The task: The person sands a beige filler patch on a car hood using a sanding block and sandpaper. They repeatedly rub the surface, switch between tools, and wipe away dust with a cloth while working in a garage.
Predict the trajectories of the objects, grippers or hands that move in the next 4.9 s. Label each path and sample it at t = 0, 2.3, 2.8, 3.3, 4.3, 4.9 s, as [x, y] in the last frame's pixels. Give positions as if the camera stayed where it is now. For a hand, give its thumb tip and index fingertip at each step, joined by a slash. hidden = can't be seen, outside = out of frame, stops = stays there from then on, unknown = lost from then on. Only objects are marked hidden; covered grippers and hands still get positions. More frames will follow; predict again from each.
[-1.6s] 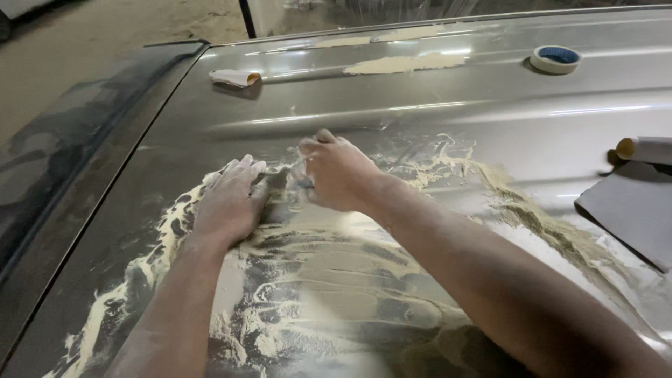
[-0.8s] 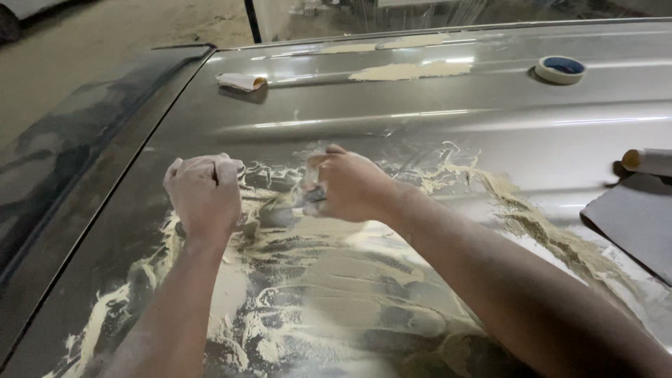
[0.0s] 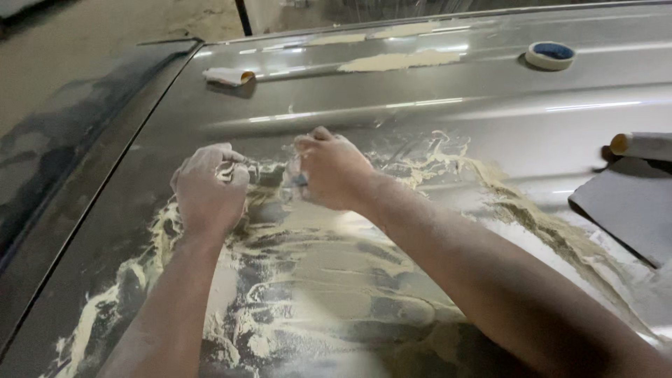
sanding block wrapped in sandpaper: [299, 174] [321, 187] [319, 184] [319, 182] [319, 177] [334, 174]
left hand: [238, 172]/[239, 164] [304, 215]/[293, 174] [310, 216]/[291, 174] [313, 213]/[293, 158] [320, 196]/[301, 164] [342, 198]/[332, 159]
right hand: [300, 198]/[317, 181] [508, 244]/[512, 235] [410, 235]/[419, 223] [351, 198]/[358, 182] [364, 181]/[361, 181] [366, 175]/[368, 170]

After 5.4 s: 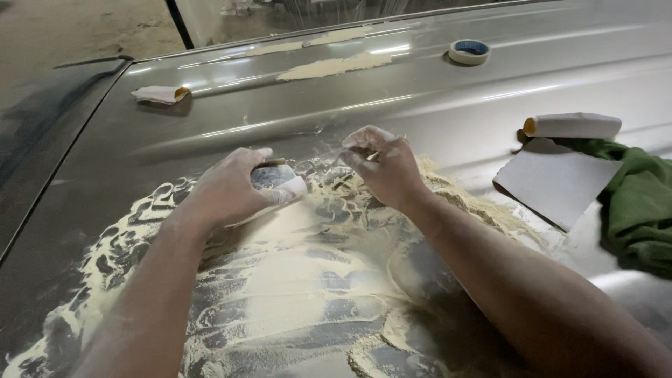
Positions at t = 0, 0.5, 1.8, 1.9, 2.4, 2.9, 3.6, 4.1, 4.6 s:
sanding block wrapped in sandpaper: [275, 183] [279, 186] [277, 183] [275, 182] [279, 178] [279, 179] [279, 182] [287, 181] [283, 170]
left hand: [293, 202]/[267, 157] [303, 202]/[268, 172] [297, 206]/[274, 164] [296, 206]/[275, 166] [302, 188]/[279, 169] [294, 183]/[287, 169] [296, 186]/[283, 172] [303, 190]/[292, 171] [301, 181]/[287, 163]
right hand: [342, 154]/[345, 146] [340, 160]/[343, 156] [330, 167]/[333, 162] [330, 168]/[333, 163] [331, 169]/[336, 166] [392, 310]/[387, 297] [386, 352]/[364, 330] [381, 343]/[364, 323] [388, 342]/[364, 320]

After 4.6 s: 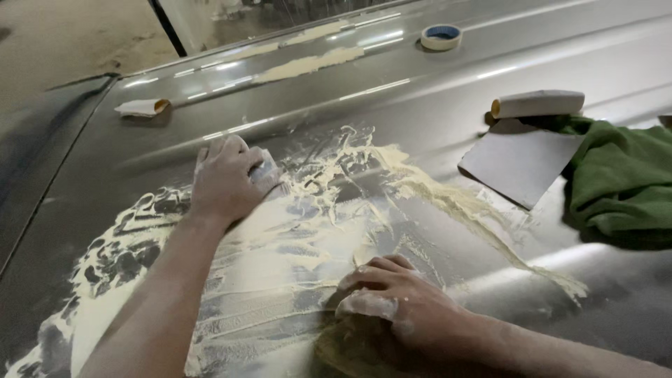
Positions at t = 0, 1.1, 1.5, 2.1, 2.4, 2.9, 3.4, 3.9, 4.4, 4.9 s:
sanding block wrapped in sandpaper: [260, 171] [189, 198] [242, 183] [233, 189] [209, 194] [197, 200] [190, 198] [237, 186] [272, 176] [249, 183]
left hand: [279, 181]/[264, 164] [215, 206]/[202, 187] [257, 197]/[245, 180] [243, 201]/[231, 181] [236, 198]/[219, 182] [224, 207]/[208, 187] [216, 208]/[202, 187] [254, 198]/[241, 179] [282, 192]/[270, 172] [265, 196]/[249, 179]
right hand: [365, 329]/[340, 310] [373, 299]/[349, 300] [372, 309]/[348, 304] [365, 323]/[345, 308] [344, 341]/[334, 322] [350, 351]/[333, 327] [348, 348]/[335, 322] [369, 339]/[349, 315] [355, 339]/[344, 318] [352, 352]/[334, 319]

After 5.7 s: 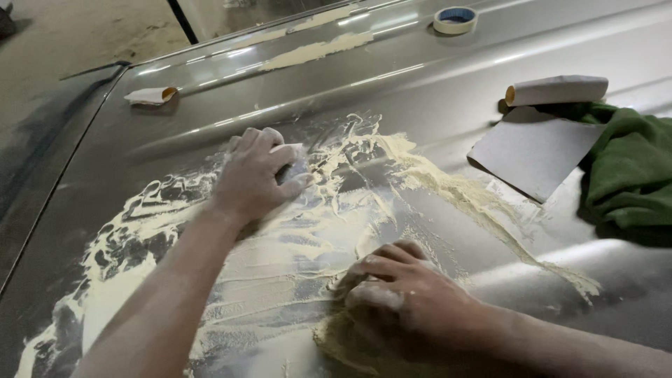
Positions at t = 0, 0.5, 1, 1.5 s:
sanding block wrapped in sandpaper: [288, 166] [275, 169] [217, 183] [202, 189]
left hand: [295, 183]/[286, 166] [291, 182]/[280, 164] [245, 197]/[225, 174] [229, 196]/[217, 174]
right hand: [363, 321]/[349, 308] [356, 341]/[345, 313] [353, 327]/[335, 303] [364, 302]/[345, 295]

